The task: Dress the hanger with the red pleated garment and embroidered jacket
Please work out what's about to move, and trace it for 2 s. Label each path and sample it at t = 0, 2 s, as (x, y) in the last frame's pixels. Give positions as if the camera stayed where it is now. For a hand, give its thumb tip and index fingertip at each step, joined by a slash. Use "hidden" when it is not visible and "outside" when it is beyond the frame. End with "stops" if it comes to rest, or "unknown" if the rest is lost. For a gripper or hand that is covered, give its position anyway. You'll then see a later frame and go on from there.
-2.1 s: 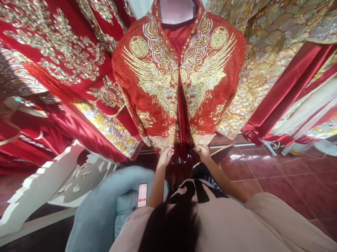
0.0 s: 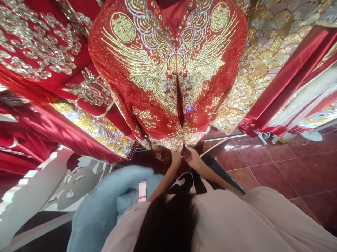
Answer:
red jacket with gold embroidery: (176, 80) (174, 88)
left hand: (183, 144)/(180, 141) (152, 116)/(152, 118)
right hand: (184, 146)/(185, 148) (227, 14)/(229, 3)

